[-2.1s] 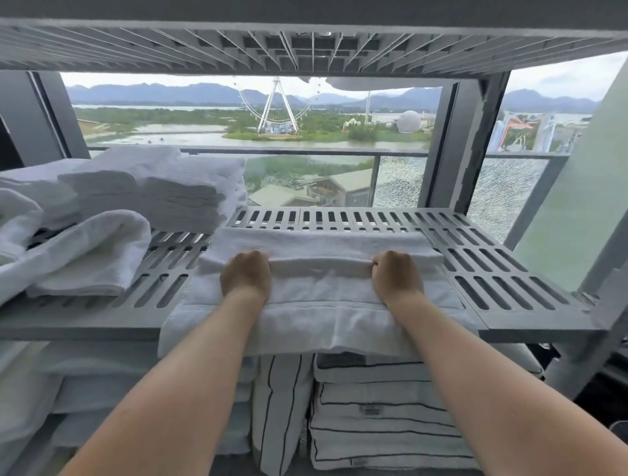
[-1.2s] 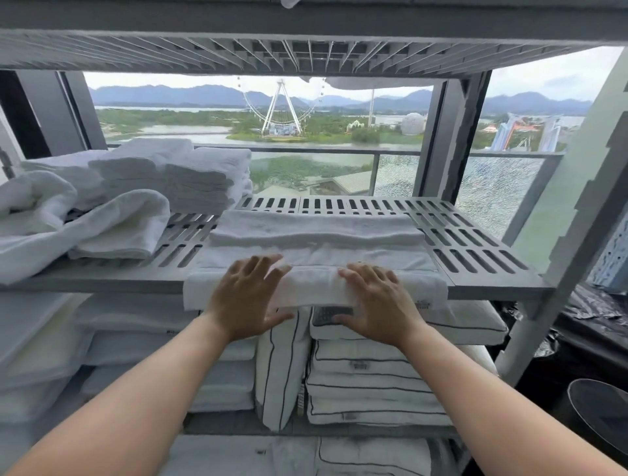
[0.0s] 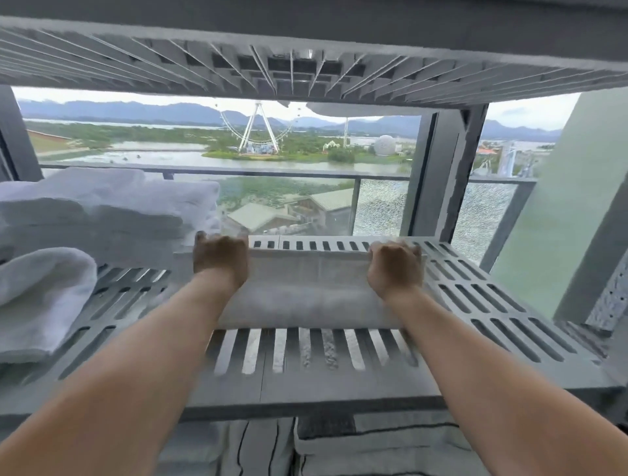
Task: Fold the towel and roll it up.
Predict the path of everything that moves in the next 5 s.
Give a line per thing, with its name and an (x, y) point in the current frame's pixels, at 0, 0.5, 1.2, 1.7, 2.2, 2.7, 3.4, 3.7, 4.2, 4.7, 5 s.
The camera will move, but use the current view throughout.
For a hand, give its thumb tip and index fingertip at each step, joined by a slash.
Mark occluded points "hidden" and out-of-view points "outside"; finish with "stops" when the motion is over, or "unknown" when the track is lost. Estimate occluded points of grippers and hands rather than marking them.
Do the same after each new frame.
white towel: (308, 287) (303, 295) (271, 294) (273, 294) (269, 295) (274, 295) (278, 286) (343, 299) (332, 294) (332, 285) (291, 272)
left hand: (232, 254)/(237, 245) (244, 265)/(255, 265) (345, 286)/(347, 271) (343, 284)/(344, 266) (343, 285)/(344, 268) (346, 281)/(343, 275) (390, 248)/(390, 250) (402, 216)/(402, 222) (354, 261)/(358, 261) (289, 264)/(284, 272) (214, 239)/(238, 259)
right hand: (386, 261)/(379, 260) (368, 266)/(368, 267) (405, 268)/(422, 275) (400, 281)/(422, 290) (393, 288)/(404, 289) (413, 282)/(441, 283) (418, 277)/(438, 278) (424, 254)/(423, 270) (413, 265)/(417, 265) (358, 224)/(362, 206) (261, 271)/(249, 251)

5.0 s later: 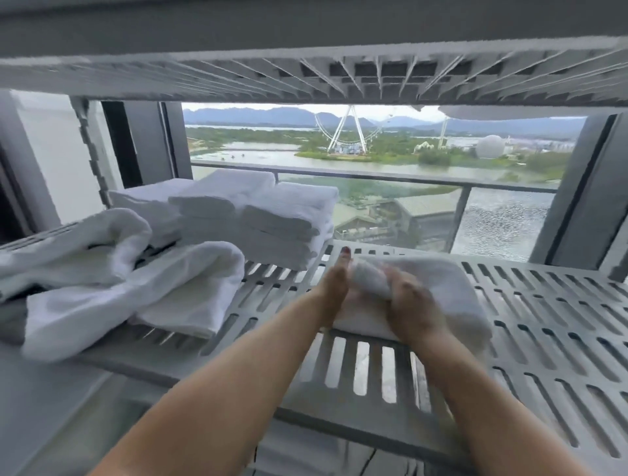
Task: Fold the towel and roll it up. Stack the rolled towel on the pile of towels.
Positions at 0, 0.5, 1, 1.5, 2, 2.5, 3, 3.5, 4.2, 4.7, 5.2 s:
white towel: (427, 294) (421, 297) (418, 298) (387, 316) (356, 325) (341, 256) (303, 189) (297, 172) (300, 183) (291, 183) (292, 181)
white towel: (147, 292) (147, 292) (147, 292) (147, 292) (147, 292) (147, 292) (147, 292) (147, 292) (147, 292) (147, 292) (187, 298)
left hand: (349, 248)/(365, 270) (365, 265)/(355, 266) (364, 273)/(367, 270) (324, 324)/(356, 301) (295, 352)/(330, 311) (284, 274)/(310, 240) (256, 201)/(275, 173) (256, 178)/(274, 157) (270, 188)/(271, 183) (257, 192)/(268, 191) (216, 225)/(230, 229)
right hand: (395, 288)/(382, 264) (367, 319)/(366, 278) (382, 310)/(379, 313) (389, 344)/(402, 337) (380, 366)/(373, 333) (348, 291)/(344, 265) (303, 208)/(301, 190) (303, 187)/(300, 165) (303, 198)/(306, 191) (292, 216)/(301, 194) (234, 246)/(235, 255)

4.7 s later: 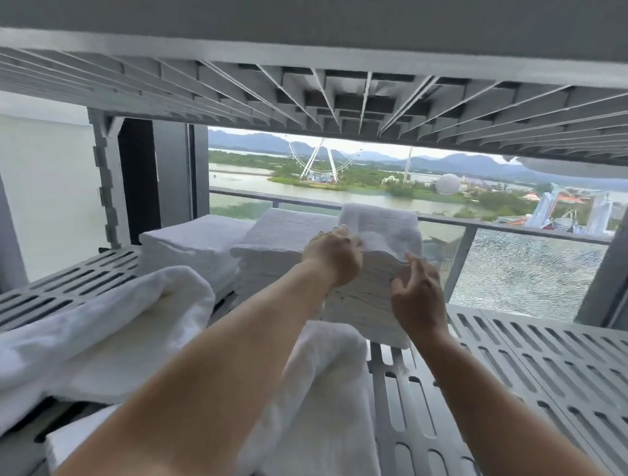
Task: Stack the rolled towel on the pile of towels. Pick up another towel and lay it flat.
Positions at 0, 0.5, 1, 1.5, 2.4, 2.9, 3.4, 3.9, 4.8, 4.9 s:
white towel: (309, 398) (298, 399) (276, 384) (299, 382) outside (619, 394) (578, 385) (575, 405) (575, 414) (572, 411)
left hand: (354, 247)/(357, 243) (325, 297)/(335, 299) (292, 434)/(276, 389) (266, 400)/(278, 398) outside (603, 343)/(575, 331) (543, 313)/(549, 312) (551, 352)/(533, 344) (609, 419)/(553, 388) (612, 409)/(553, 383)
right hand: (401, 279)/(408, 251) (364, 333)/(352, 339) (347, 450)/(365, 388) (378, 430)/(371, 385) outside outside (621, 410)/(601, 355) (620, 382)/outside outside/(623, 387) outside/(617, 382)

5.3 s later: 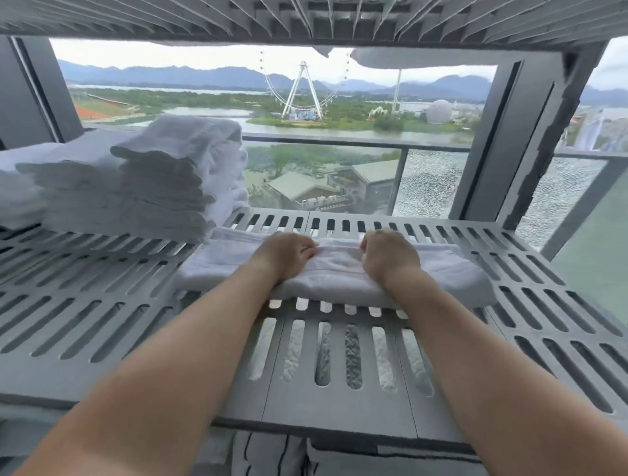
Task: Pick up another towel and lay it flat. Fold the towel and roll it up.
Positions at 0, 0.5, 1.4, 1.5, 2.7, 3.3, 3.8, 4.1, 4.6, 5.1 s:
white towel: (336, 271) (338, 252) (339, 253) (338, 254) (318, 313) (319, 311) (325, 293) (327, 297) (329, 286) (334, 280)
left hand: (317, 247)/(317, 246) (319, 214)/(317, 220) (316, 220)/(307, 225) (313, 216)/(302, 222) (221, 346)/(234, 337) (241, 318)/(238, 317) (273, 263)/(274, 255) (262, 246)/(265, 255) (286, 193)/(291, 186) (329, 227)/(314, 219)
right hand: (370, 249)/(368, 247) (364, 231)/(366, 230) (372, 225)/(373, 233) (362, 232)/(372, 232) (446, 395)/(429, 377) (412, 360)/(430, 380) (406, 280)/(393, 272) (386, 255)/(382, 253) (380, 204)/(383, 191) (348, 224)/(355, 217)

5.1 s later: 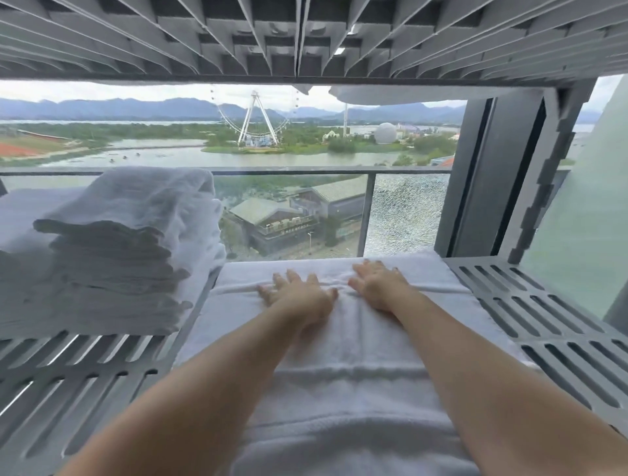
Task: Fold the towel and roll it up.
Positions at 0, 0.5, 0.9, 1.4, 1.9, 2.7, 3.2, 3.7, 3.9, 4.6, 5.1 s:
white towel: (343, 348) (343, 347) (342, 342) (351, 350) (341, 329) (339, 309) (341, 321) (331, 291) (330, 291) (363, 368) (372, 471)
left hand: (333, 286)/(310, 274) (321, 261)/(309, 262) (338, 307)/(320, 313) (366, 453)/(356, 418) (307, 376)/(322, 369) (306, 332)/(317, 324) (284, 376)/(311, 358) (273, 321)/(288, 324) (277, 318)/(292, 319) outside/(290, 446) outside
right hand: (352, 278)/(355, 267) (349, 280)/(359, 285) (351, 311)/(372, 324) (378, 440)/(379, 415) (394, 408)/(373, 388) (434, 333)/(414, 335) (454, 378)/(425, 362) (432, 321)/(405, 308) (441, 316)/(428, 321) outside outside

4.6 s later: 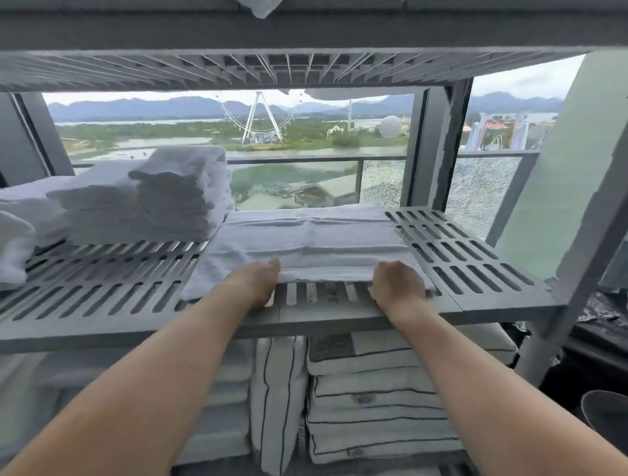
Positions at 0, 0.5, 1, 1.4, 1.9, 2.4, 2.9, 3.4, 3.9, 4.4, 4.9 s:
white towel: (312, 245) (306, 270) (314, 275) (314, 275) (310, 269) (308, 263) (306, 269) (304, 285) (309, 287) stops
left hand: (257, 283)/(271, 272) (240, 323)/(265, 307) (278, 261)/(286, 254) (281, 227)/(280, 225) (277, 215)/(274, 213) (277, 215)/(274, 211) (271, 207)/(266, 211) (254, 236)/(249, 239) (239, 272)/(250, 274) (236, 268)/(250, 261) (232, 268)/(242, 267)
right hand: (394, 278)/(386, 285) (416, 324)/(402, 315) (373, 258)/(374, 271) (349, 221)/(351, 225) (341, 207)/(336, 208) (344, 214)/(340, 212) (348, 208)/(345, 211) (363, 236)/(358, 238) (376, 263)/(370, 267) (384, 263)/(374, 264) (383, 261)/(377, 261)

